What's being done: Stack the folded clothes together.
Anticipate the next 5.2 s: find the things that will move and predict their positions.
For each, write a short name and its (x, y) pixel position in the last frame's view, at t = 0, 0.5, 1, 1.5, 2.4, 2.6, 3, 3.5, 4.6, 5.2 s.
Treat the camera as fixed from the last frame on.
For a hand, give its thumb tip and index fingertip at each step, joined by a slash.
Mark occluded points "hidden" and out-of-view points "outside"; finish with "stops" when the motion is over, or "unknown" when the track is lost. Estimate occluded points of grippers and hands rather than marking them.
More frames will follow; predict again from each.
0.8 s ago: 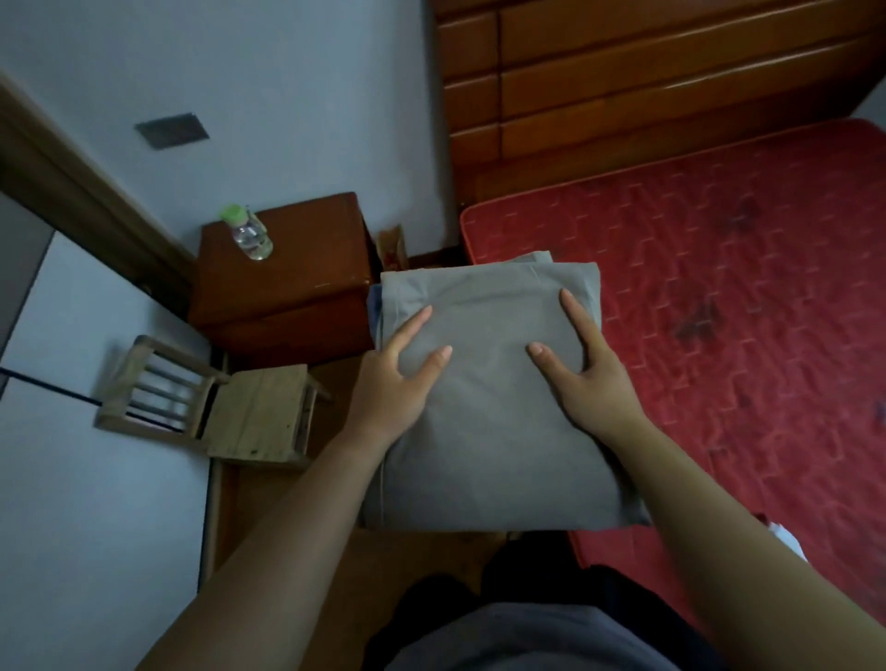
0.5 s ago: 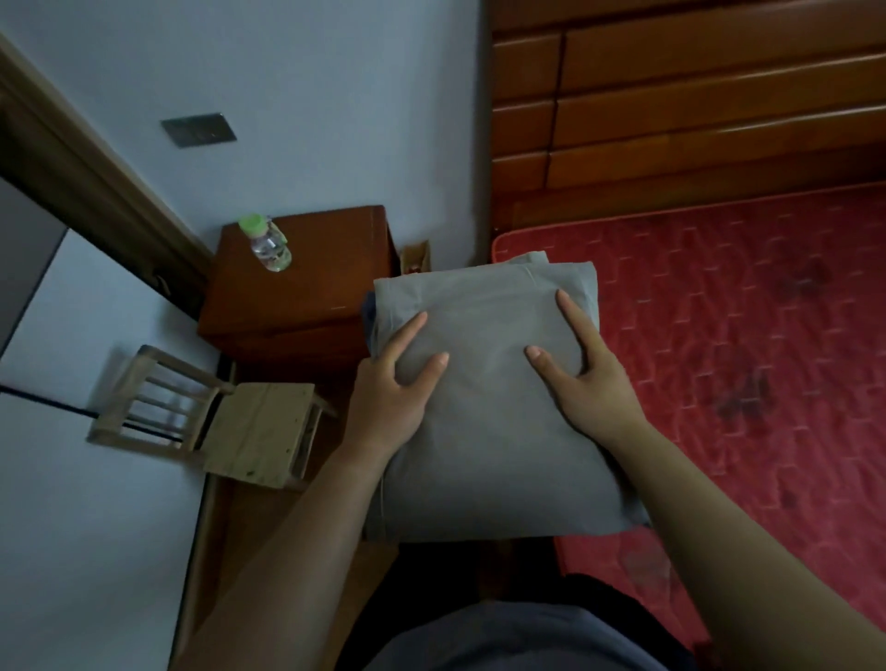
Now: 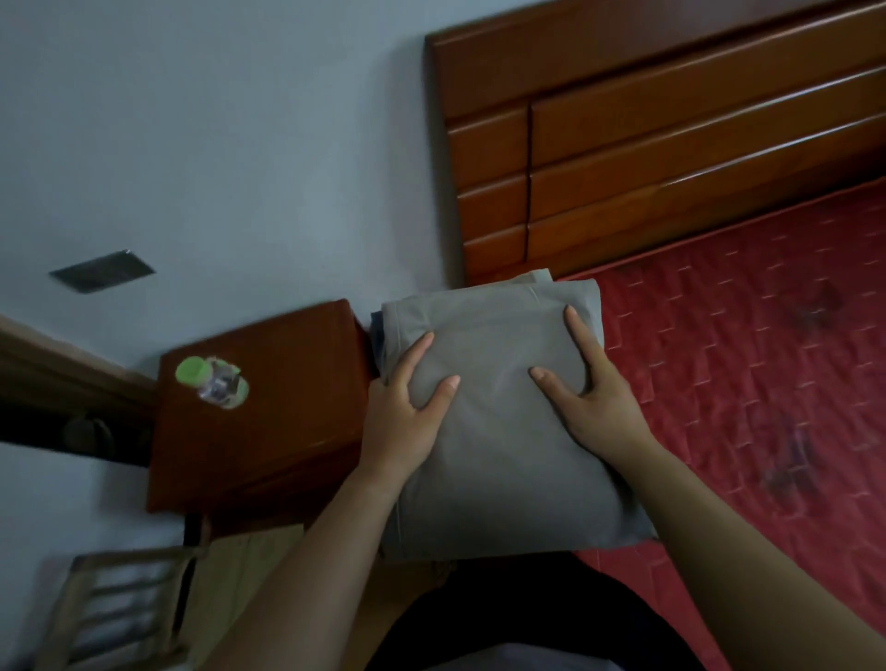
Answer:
grey-topped stack of folded clothes: (501, 418) (547, 318) (550, 353) (545, 320) stops
left hand: (456, 374)/(432, 329) (520, 276)/(468, 239) (526, 324)/(486, 303) (523, 306)/(487, 292) (554, 338)/(546, 311) (586, 377)/(584, 345) (739, 567)/(753, 519) outside outside outside
right hand: (535, 369)/(571, 301) (572, 275)/(598, 235) (562, 318)/(575, 290) (553, 290)/(559, 263) (575, 336)/(590, 319) (614, 381)/(637, 363) (799, 623)/(834, 618) outside outside outside

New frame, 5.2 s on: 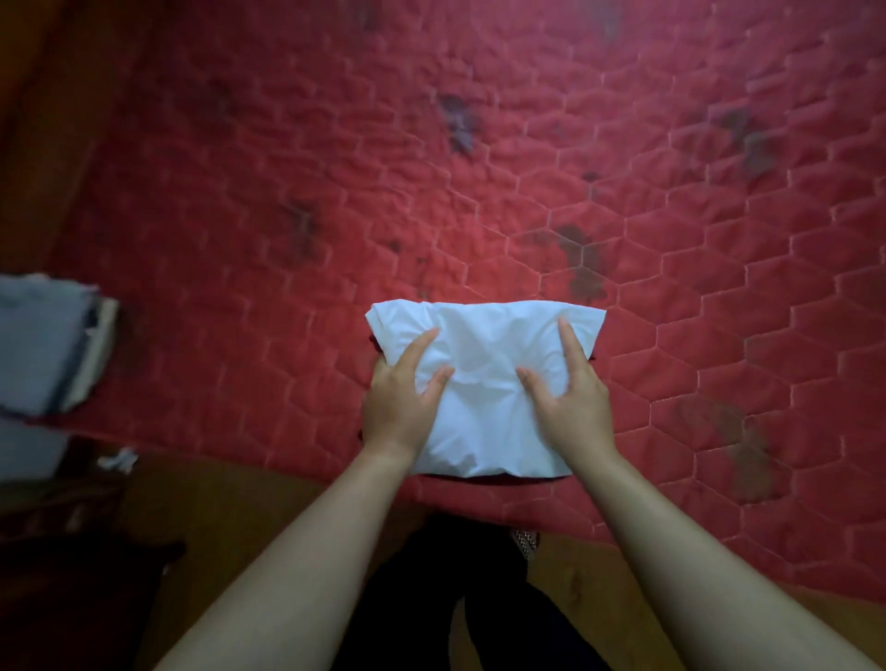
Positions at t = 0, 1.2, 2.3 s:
white and maroon folded clothes: (486, 386) outside outside
left hand: (451, 369)/(434, 329) outside outside
right hand: (520, 369)/(562, 319) outside outside

